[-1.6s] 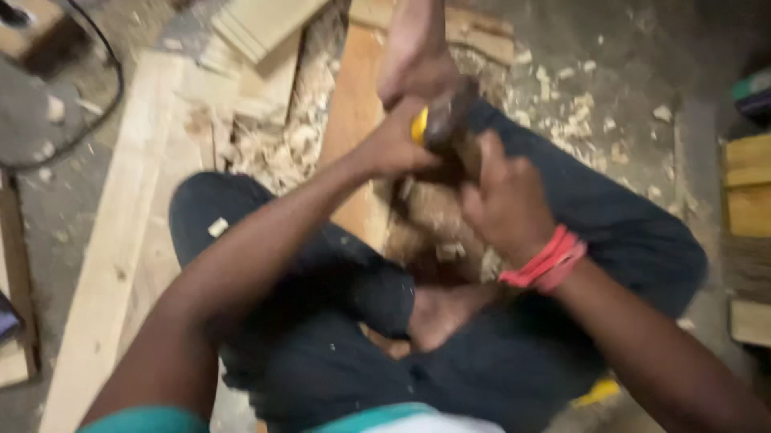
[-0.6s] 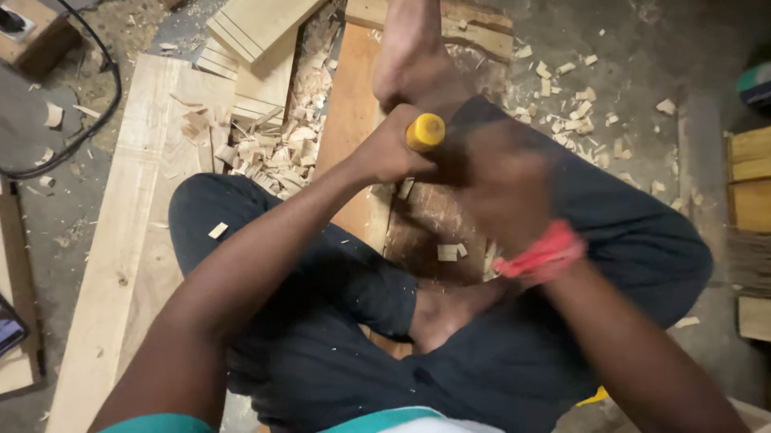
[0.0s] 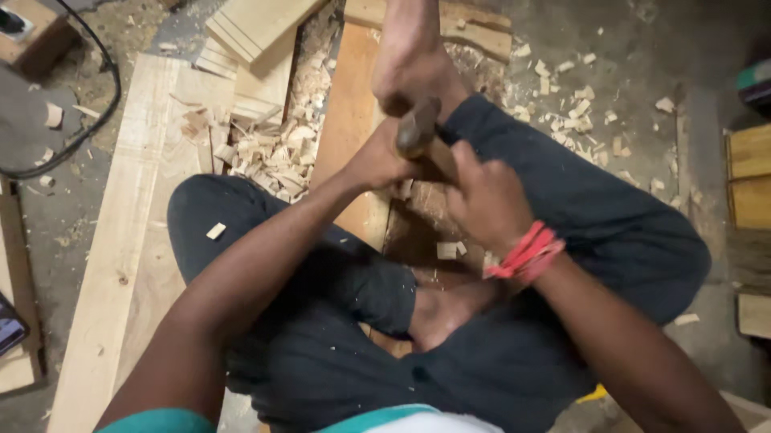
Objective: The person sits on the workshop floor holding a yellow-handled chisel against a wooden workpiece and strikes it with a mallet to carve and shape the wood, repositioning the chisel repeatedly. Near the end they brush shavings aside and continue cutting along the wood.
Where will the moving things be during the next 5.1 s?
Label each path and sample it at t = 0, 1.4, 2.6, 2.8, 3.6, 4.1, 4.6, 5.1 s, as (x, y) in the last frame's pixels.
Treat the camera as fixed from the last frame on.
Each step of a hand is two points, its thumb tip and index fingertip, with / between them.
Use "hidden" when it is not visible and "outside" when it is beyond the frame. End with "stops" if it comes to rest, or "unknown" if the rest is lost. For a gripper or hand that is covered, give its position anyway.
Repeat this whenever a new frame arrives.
yellow-handled chisel: (408, 149) (451, 117) (448, 111) (439, 113) (431, 124) (426, 125) (423, 125) (400, 141)
wooden-handled hammer: (446, 162) (539, 232) (525, 237) (527, 232) (561, 117) (558, 126) (535, 128) (517, 151)
left hand: (424, 172)/(429, 152) (463, 148)/(466, 126) (459, 142)/(457, 129) (455, 143)/(456, 127) (448, 155)/(444, 144) (445, 160)/(440, 145) (438, 158)/(436, 134) (422, 169)/(417, 153)
right hand: (449, 176)/(455, 146) (506, 223)/(507, 212) (494, 233)/(494, 221) (494, 230)/(494, 216) (541, 152)/(538, 125) (545, 160)/(545, 141) (505, 159)/(504, 127) (505, 168)/(513, 149)

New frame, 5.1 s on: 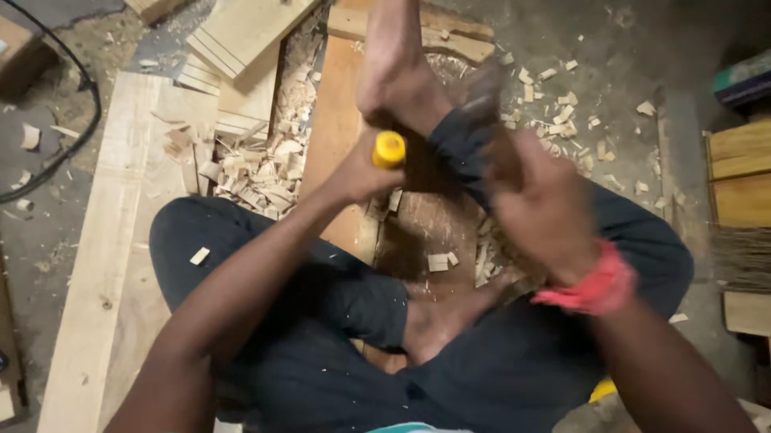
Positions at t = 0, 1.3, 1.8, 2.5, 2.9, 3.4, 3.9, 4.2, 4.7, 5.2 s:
yellow-handled chisel: (388, 153) (421, 140) (408, 146) (411, 144) (408, 146) (402, 149) (397, 154) (383, 140) (358, 113) (348, 130)
wooden-handled hammer: (504, 162) (505, 162) (461, 172) (576, 200) (576, 161) (519, 158) (484, 171) (426, 186) (525, 240) (533, 255)
left hand: (410, 180)/(405, 164) (440, 174)/(446, 158) (438, 181)/(448, 151) (428, 177)/(425, 167) (420, 179)/(417, 165) (415, 182)/(416, 158) (409, 187)/(409, 170) (404, 193)/(409, 174) (374, 128)/(368, 102) (382, 148)/(370, 139)
right hand: (492, 179)/(500, 160) (494, 177)/(499, 150) (462, 166)/(466, 137) (548, 136)/(547, 133) (526, 187)/(535, 163) (516, 195)/(512, 167) (479, 191)/(485, 179) (447, 169)/(455, 160) (489, 231)/(492, 218) (497, 247)/(500, 231)

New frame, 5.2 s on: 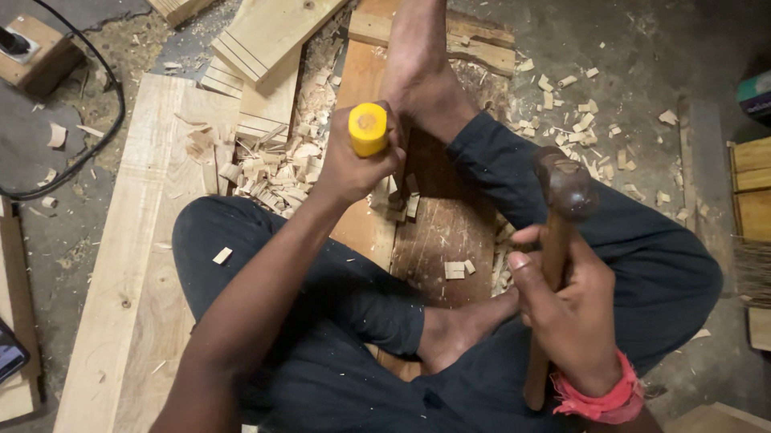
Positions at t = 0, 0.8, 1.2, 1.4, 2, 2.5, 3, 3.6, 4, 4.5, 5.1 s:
yellow-handled chisel: (369, 135) (393, 138) (414, 123) (395, 103) (415, 130) (403, 141) (381, 132) (373, 129) (383, 123) (396, 133) (387, 132)
wooden-handled hammer: (554, 265) (465, 140) (656, 104) (642, 227) (491, 153) (462, 151) (460, 146) (547, 140) (598, 209) (580, 171) (439, 159)
left hand: (402, 153)/(390, 144) (420, 158)/(417, 137) (431, 151)/(428, 136) (417, 133)/(414, 121) (432, 162)/(437, 137) (426, 167)/(430, 143) (408, 156)/(399, 147) (403, 154)/(391, 141) (410, 151)/(399, 139) (418, 158)/(407, 146) (412, 162)/(408, 147)
right hand: (517, 256)/(520, 239) (477, 168)/(476, 144) (408, 100)/(407, 79) (561, 158)/(572, 126) (492, 179)/(491, 157) (481, 173)/(481, 153) (463, 171)/(466, 136) (515, 155)/(522, 147) (583, 117)/(583, 101) (509, 116)/(521, 64) (460, 176)/(460, 149)

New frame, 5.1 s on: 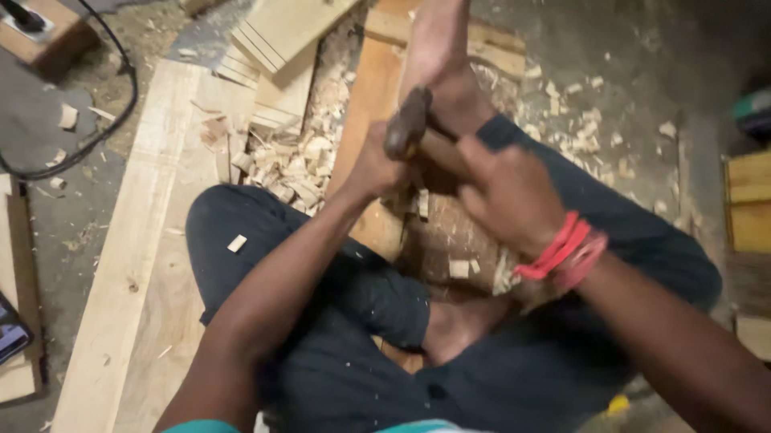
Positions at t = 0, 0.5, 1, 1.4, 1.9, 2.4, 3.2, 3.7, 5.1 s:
yellow-handled chisel: (401, 130) (393, 129) (397, 129) (409, 116) (408, 125) (397, 133) (406, 135) (410, 138) (405, 123)
wooden-handled hammer: (452, 159) (573, 189) (562, 194) (554, 197) (554, 184) (470, 155) (666, 174) (647, 186) (467, 320)
left hand: (422, 161)/(419, 146) (422, 155)/(411, 141) (421, 156)/(414, 142) (431, 146)/(422, 131) (430, 154)/(422, 139) (432, 156)/(427, 144) (427, 160)/(418, 147) (430, 162)/(420, 148) (443, 149)/(430, 141)
right hand: (472, 177)/(473, 149) (531, 185)/(542, 174) (523, 197)/(534, 185) (518, 204)/(525, 189) (514, 192)/(524, 177) (488, 182)/(491, 148) (572, 149)/(585, 111) (558, 130)/(566, 83) (457, 224)/(461, 189)

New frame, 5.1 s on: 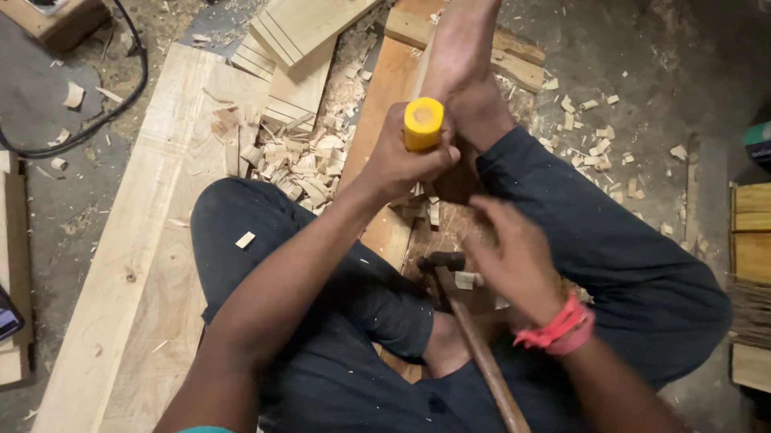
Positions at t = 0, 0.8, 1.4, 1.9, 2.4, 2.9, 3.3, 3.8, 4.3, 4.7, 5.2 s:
yellow-handled chisel: (422, 129) (414, 136) (430, 135) (432, 144) (440, 146) (434, 150) (400, 129) (501, 115) hidden hidden hidden
left hand: (459, 158)/(445, 148) (443, 159)/(429, 153) (457, 159)/(444, 146) (456, 167)/(448, 156) (460, 174)/(462, 154) (447, 177)/(445, 161) (430, 145)/(425, 135) (555, 151)/(536, 40) (618, 118)/(613, 11) (635, 128)/(616, 54) (608, 162)/(600, 81)
right hand: (466, 235)/(472, 199) (503, 178)/(510, 134) (397, 59)/(405, 15) (389, 67)/(395, 15) (378, 57)/outside (383, 66)/outside (462, 79)/(478, 14) (464, 132)/(469, 83) (432, 142)/(454, 94) (433, 165)/(446, 129) (429, 159)/(441, 127)

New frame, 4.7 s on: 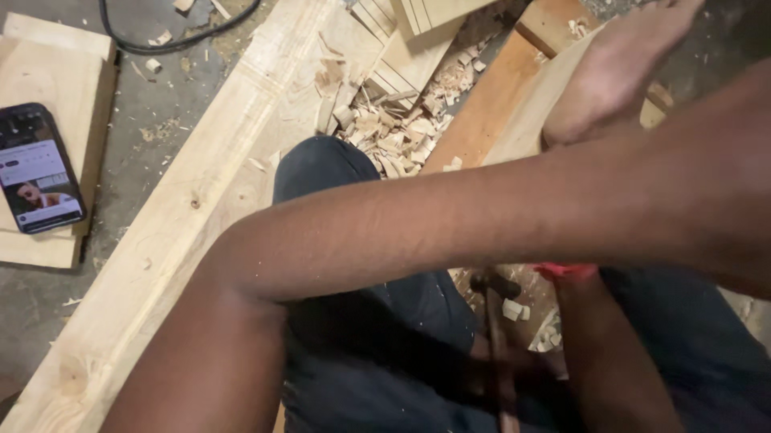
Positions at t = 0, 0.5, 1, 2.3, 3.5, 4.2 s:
yellow-handled chisel: hidden hidden hidden (567, 180) (636, 270) (588, 288)
left hand: outside (740, 255)/(766, 164) (726, 255)/outside (713, 92)/outside (455, 177)/(454, 168) (443, 160)/(431, 172)
right hand: (522, 186)/(549, 153) (520, 179)/(545, 149) (515, 168)/(535, 144) (625, 144)/(620, 137) (696, 271)/(672, 242) (632, 287)/(624, 261)

